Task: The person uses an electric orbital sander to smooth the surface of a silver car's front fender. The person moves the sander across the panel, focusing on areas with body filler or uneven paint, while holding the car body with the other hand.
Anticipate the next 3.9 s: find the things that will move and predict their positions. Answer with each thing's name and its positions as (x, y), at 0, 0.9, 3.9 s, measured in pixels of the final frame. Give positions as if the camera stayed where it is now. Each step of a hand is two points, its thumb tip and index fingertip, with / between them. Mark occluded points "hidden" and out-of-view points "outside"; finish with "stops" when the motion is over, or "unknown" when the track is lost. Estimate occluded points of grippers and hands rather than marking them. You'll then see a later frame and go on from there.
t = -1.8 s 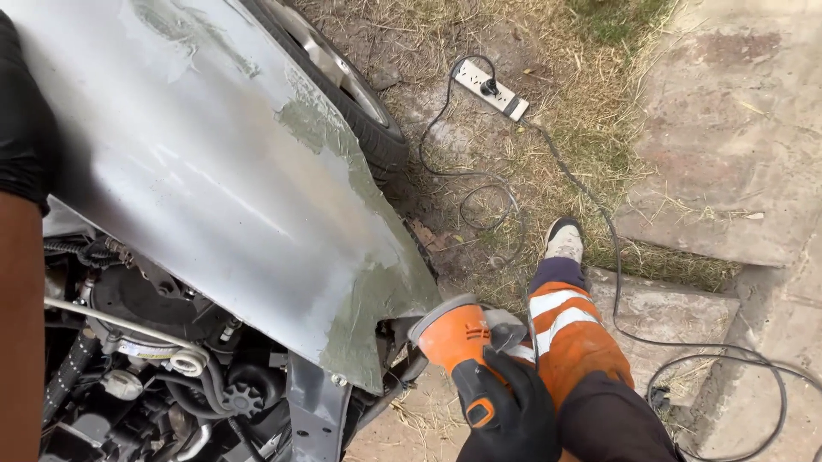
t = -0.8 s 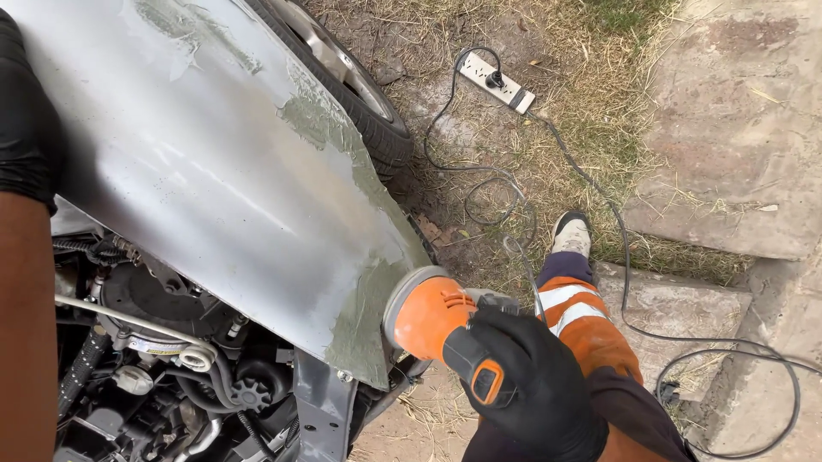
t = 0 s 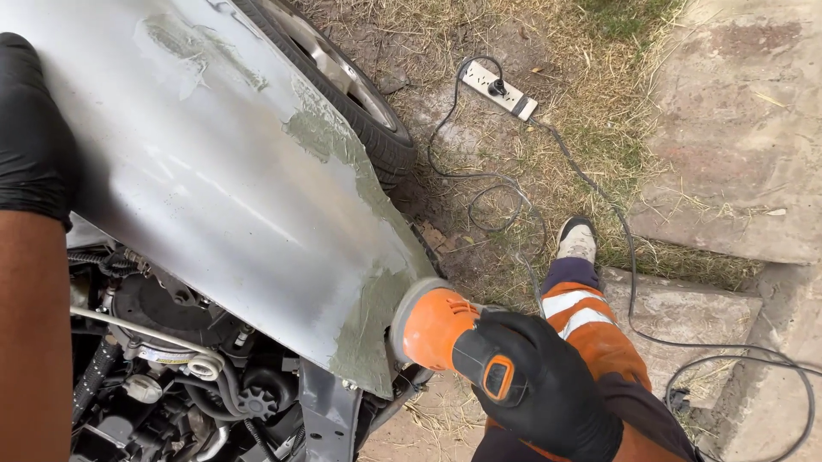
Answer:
orange and black orbital sander: (453, 338) (454, 324) (493, 324)
right hand: (477, 376)/(477, 327) (484, 357)/(475, 305) (502, 355)/(516, 299)

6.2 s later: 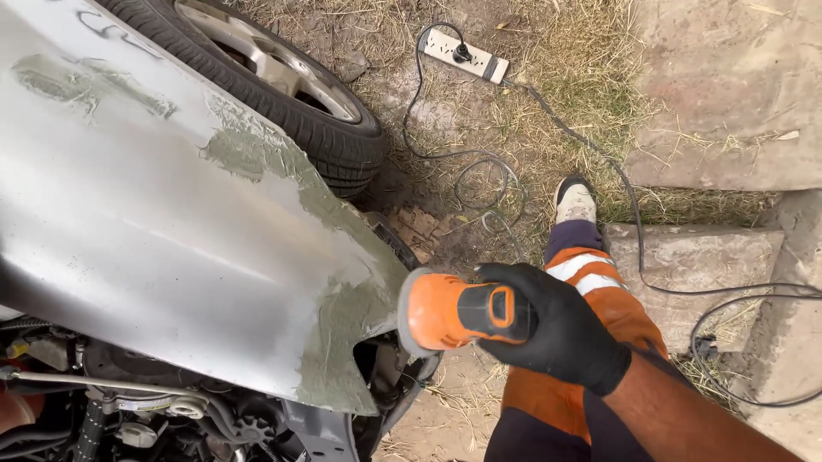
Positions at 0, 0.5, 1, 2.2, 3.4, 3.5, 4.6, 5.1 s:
orange and black orbital sander: (457, 312) (433, 319) (437, 337) (435, 334) (434, 340) (429, 341) (445, 335) (427, 343)
right hand: (482, 346)/(484, 277) (466, 356)/(463, 287) (463, 375)/(461, 302) (460, 371)/(465, 296) (459, 375)/(463, 302) (457, 377)/(458, 305) (467, 368)/(472, 303) (457, 384)/(455, 309)

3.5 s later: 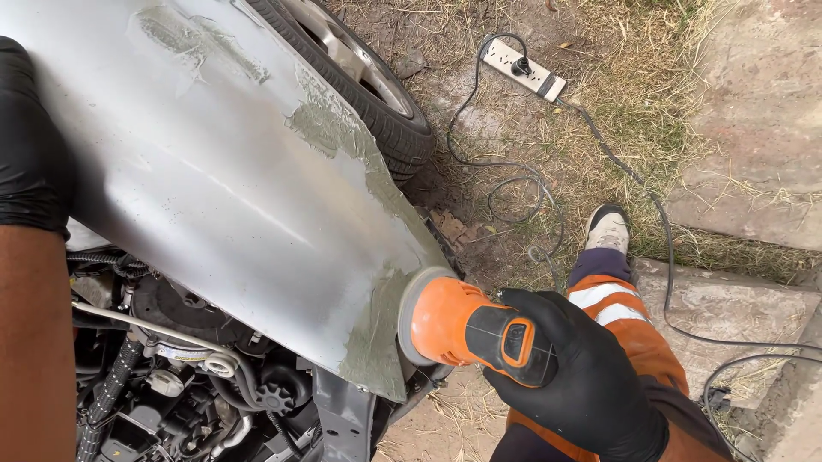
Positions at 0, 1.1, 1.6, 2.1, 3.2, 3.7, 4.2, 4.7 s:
left hand: (7, 42)/(18, 25) (2, 41)/(27, 31) (7, 48)/(17, 40) (5, 45)/(20, 31) (6, 45)/(27, 60) (6, 46)/(18, 36) (13, 62)/(24, 41) (6, 46)/(18, 32)
right hand: (491, 369)/(504, 297) (500, 363)/(515, 299) (491, 375)/(500, 301) (489, 369)/(493, 302) (489, 376)/(501, 307) (501, 373)/(516, 310) (492, 381)/(506, 308) (491, 377)/(505, 310)

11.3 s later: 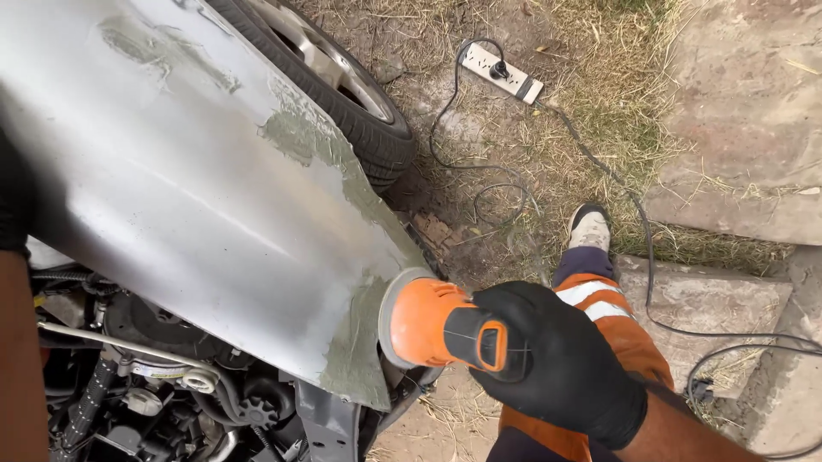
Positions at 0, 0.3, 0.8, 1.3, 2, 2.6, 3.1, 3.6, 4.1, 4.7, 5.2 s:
orange and black orbital sander: (446, 327) (448, 334) (434, 349) (422, 334) (466, 306) (433, 318) (414, 322) (419, 294) (437, 265) (398, 308) (406, 310)
right hand: (478, 363)/(482, 304) (479, 373)/(477, 316) (467, 384)/(469, 328) (457, 367)/(456, 294) (478, 331)/(485, 255) (470, 362)/(460, 282) (457, 364)/(448, 276) (452, 327)/(443, 247) (458, 307)/(451, 225) (448, 355)/(427, 265) (458, 344)/(434, 264)

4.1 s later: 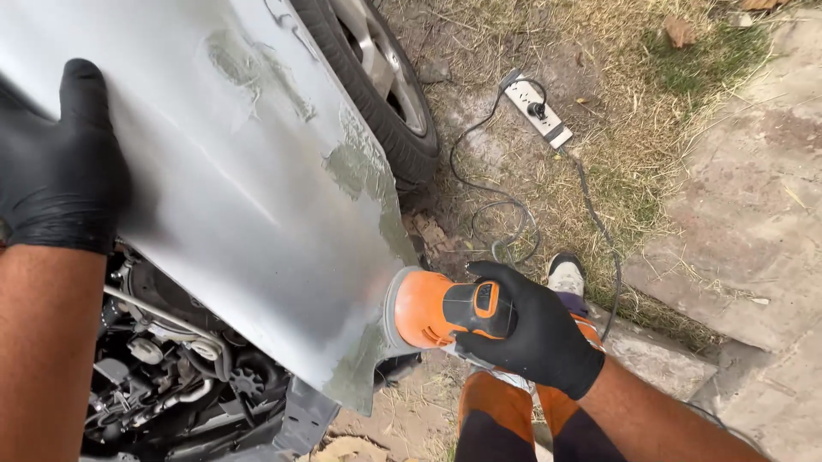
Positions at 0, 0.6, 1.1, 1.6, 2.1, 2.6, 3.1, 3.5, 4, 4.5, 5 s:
orange and black orbital sander: (444, 311) (404, 343) (409, 344) (419, 330) (449, 320) (450, 323) (420, 322) (418, 319) (418, 318) (391, 348) (403, 331)
left hand: (79, 66)/(27, 68) (78, 73)/(26, 70) (85, 74)/(16, 64) (85, 75)/(27, 72) (85, 73)/outside (82, 68)/outside (84, 71)/outside (81, 74)/outside (79, 76)/outside (79, 76)/outside (83, 72)/outside
right hand: (453, 352)/(465, 279) (435, 392)/(438, 314) (446, 383)/(443, 313) (445, 366)/(449, 298) (460, 358)/(468, 291) (459, 360)/(468, 291) (448, 350)/(451, 283) (448, 350)/(447, 287) (446, 355)/(447, 290) (427, 372)/(416, 327) (441, 362)/(434, 301)

